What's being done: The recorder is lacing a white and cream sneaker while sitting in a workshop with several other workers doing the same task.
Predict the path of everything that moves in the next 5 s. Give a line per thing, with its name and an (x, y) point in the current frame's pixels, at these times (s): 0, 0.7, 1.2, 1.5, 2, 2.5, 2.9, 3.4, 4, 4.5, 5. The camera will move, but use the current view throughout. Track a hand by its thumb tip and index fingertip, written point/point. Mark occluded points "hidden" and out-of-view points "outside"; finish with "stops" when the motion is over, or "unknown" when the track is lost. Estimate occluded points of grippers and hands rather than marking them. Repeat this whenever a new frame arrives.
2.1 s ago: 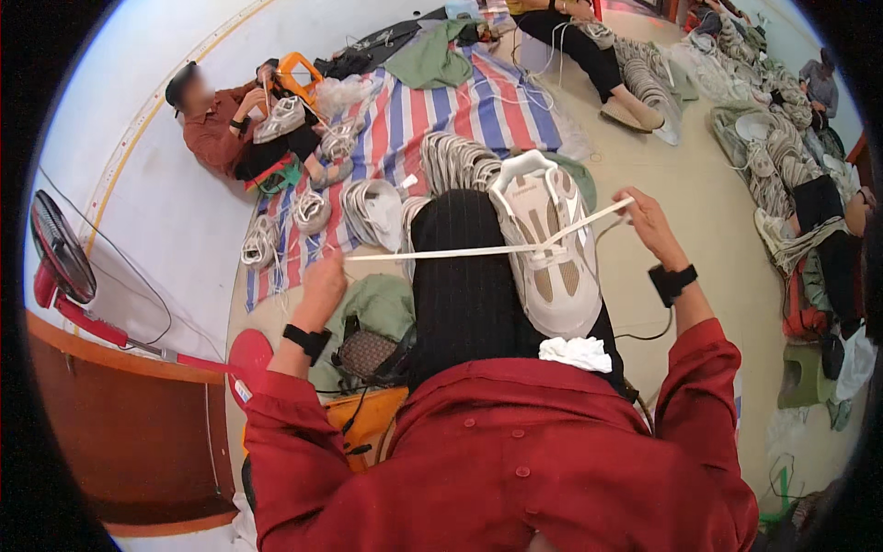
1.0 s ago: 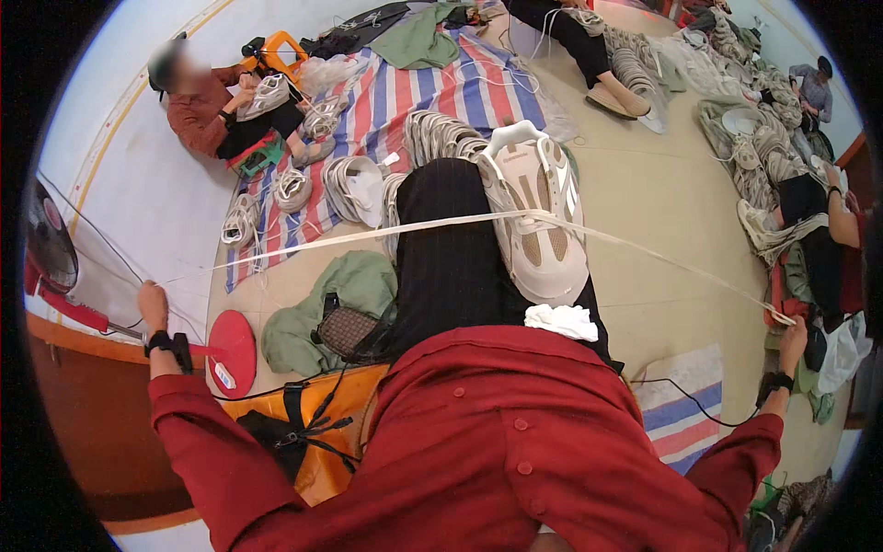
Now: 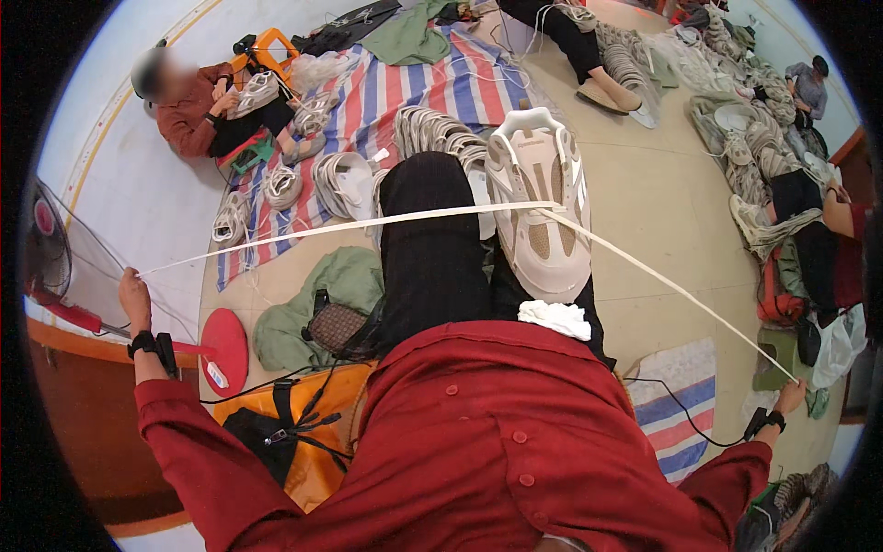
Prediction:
left hand: (133, 277)/(134, 268) (500, 178)/(509, 174) (518, 204)/(521, 201) (520, 207)/(525, 205) (518, 208)/(524, 202) (515, 212)/(523, 204) (515, 209)/(521, 204) (524, 208)/(529, 200) (519, 204)/(522, 196) (501, 206)/(511, 194) (515, 210)/(521, 192)
right hand: (796, 379)/(797, 374) (591, 195)/(589, 187) (594, 202)/(591, 197) (589, 204)/(588, 196) (589, 202)/(589, 192) (589, 200)/(589, 191) (592, 200)/(590, 192) (586, 199)/(580, 185) (585, 204)/(581, 194) (591, 204)/(586, 192) (553, 199)/(554, 195)

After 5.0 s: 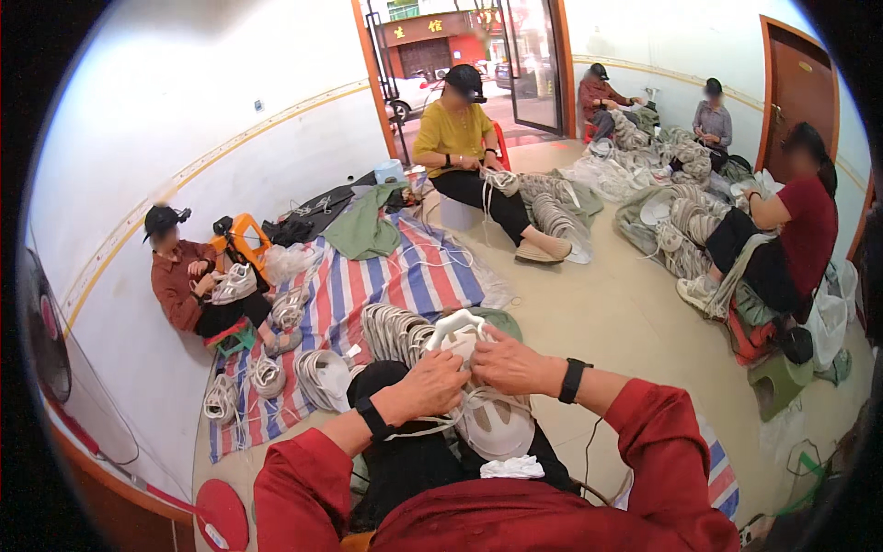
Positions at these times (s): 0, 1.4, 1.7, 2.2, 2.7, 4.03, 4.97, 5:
flat cream shoelace: (476, 391) (480, 394) (479, 396) (481, 394) (465, 407) (485, 387) stops
left hand: (458, 395)/(459, 380) (458, 395)/(460, 391) (464, 392)/(459, 387) (469, 384)/(458, 385) (540, 478)/(540, 470) (457, 384)/(451, 379) (405, 394)/(401, 392) (394, 395)/(390, 392)
right hand: (487, 378)/(488, 375) (500, 379)/(502, 375) (492, 378)/(495, 374) (473, 367)/(480, 366) (413, 373)/(424, 382) (537, 400)/(534, 391) (552, 351)/(542, 356) (548, 353)/(538, 359)

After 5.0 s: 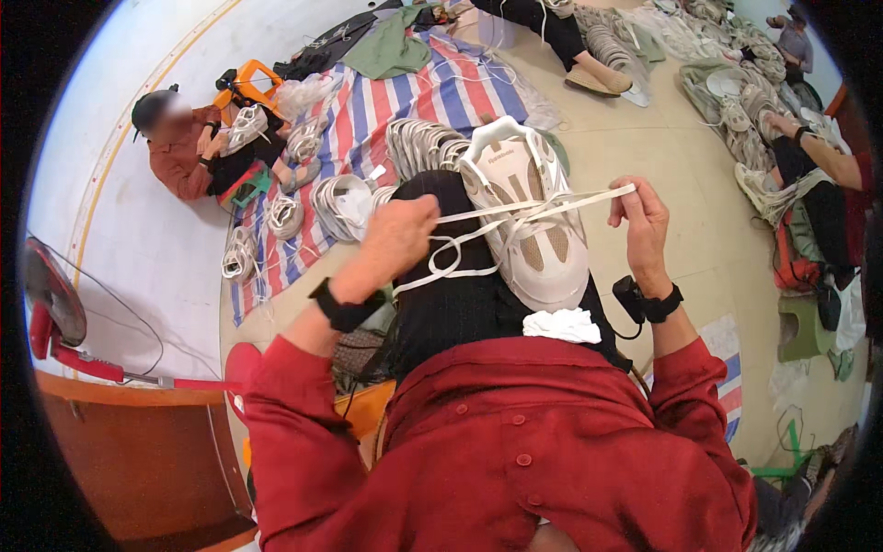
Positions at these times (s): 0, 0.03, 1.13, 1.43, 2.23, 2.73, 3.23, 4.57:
left hand: (434, 219)/(428, 216) (419, 221)/(413, 217) (359, 212)/(363, 203) (511, 237)/(504, 227) (513, 219)/(507, 212) (509, 226)/(505, 223) (502, 223)/(500, 221) (503, 230)/(513, 209)
right hand: (626, 187)/(612, 190) (622, 188)/(608, 192) (581, 202)/(578, 190) (552, 207)/(551, 196) (544, 181)/(544, 175) (555, 181)/(555, 175) (593, 153)/(592, 148) unknown

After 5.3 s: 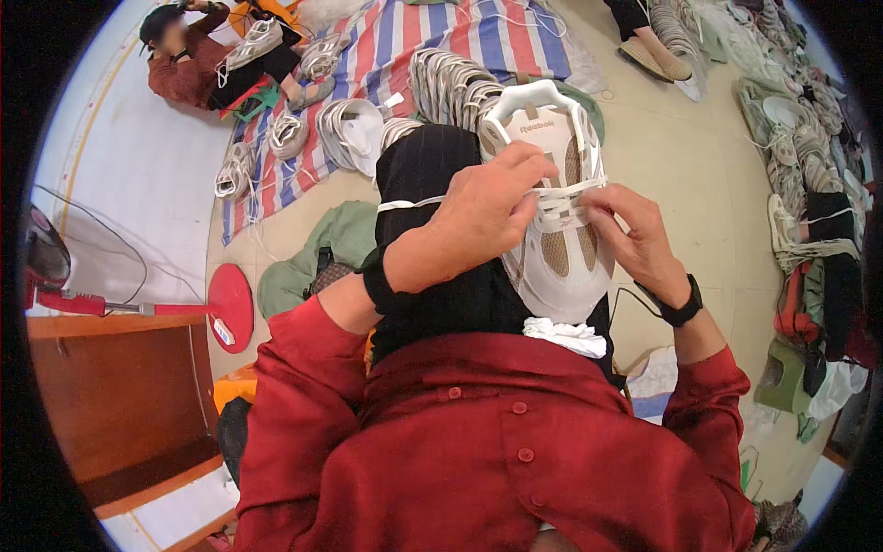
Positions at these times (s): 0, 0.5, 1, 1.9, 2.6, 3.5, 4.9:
left hand: (529, 192)/(552, 172) (548, 271)/(577, 249) (550, 278)/(584, 249) (548, 278)/(578, 249) (550, 276)/(582, 249) (570, 216)/(565, 221) (510, 191)/(517, 172)
right hand: (591, 215)/(585, 202) (584, 211)/(585, 207) (616, 175)/(616, 171) (587, 225)/(594, 217) (602, 203)/(596, 198) (625, 177)/(619, 162) (597, 214)/(592, 211)

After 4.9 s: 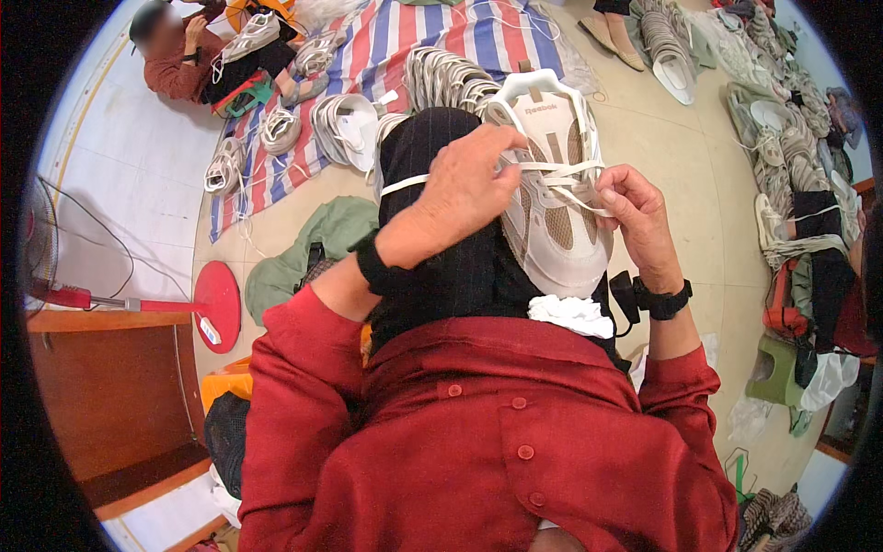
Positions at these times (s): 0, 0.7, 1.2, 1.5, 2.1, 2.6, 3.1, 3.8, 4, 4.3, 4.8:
left hand: (517, 169)/(524, 151) (405, 188)/(407, 185) (384, 188)/(387, 186) (404, 184)/(407, 180) (429, 179)/(431, 176) (424, 183)/(425, 181) (409, 179)/(407, 177) (357, 187)/(355, 182) (370, 180)/(369, 173) (460, 168)/(471, 144) (494, 143)/(507, 133)
right hand: (601, 192)/(595, 189) (604, 165)/(595, 164) (590, 178)/(587, 169) (584, 185)/(580, 173) (595, 180)/(595, 176) (594, 192)/(592, 170) (599, 170)/(593, 183) (591, 170)/(591, 177) (600, 169)/(597, 166) (593, 169)/(588, 151) (595, 181)/(592, 164)

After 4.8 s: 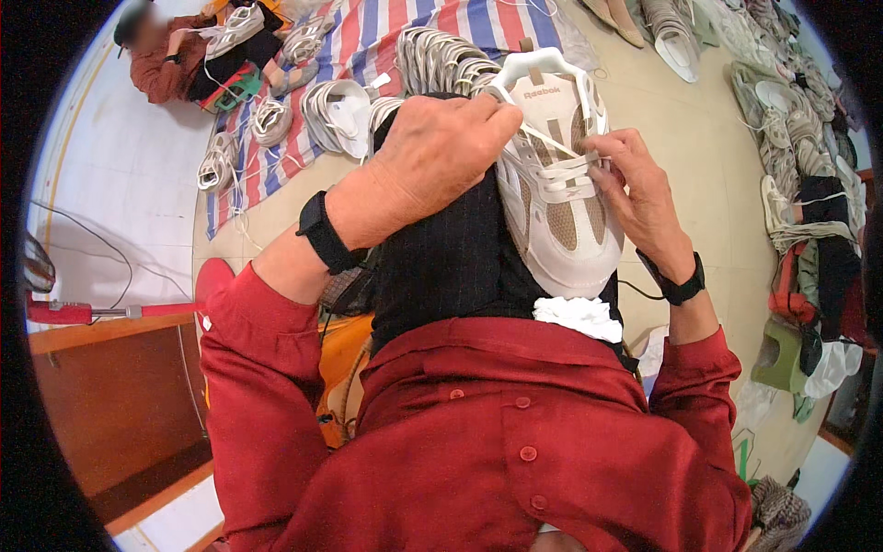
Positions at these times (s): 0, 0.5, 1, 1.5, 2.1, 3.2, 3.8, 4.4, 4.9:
left hand: (491, 134)/(506, 123) (407, 165)/(427, 146) (466, 179)/(485, 153) (511, 188)/(530, 164) (505, 197)/(520, 177) (441, 182)/(439, 179) (469, 178)/(468, 173) (483, 192)/(484, 186) (483, 191)/(484, 188)
right hand: (602, 172)/(599, 154) (602, 204)/(603, 194) (616, 190)/(612, 178) (603, 189)/(594, 171) (626, 201)/(627, 191) (612, 213)/(619, 214) (603, 193)/(597, 176) (628, 195)/(620, 174) (616, 178)/(610, 168)

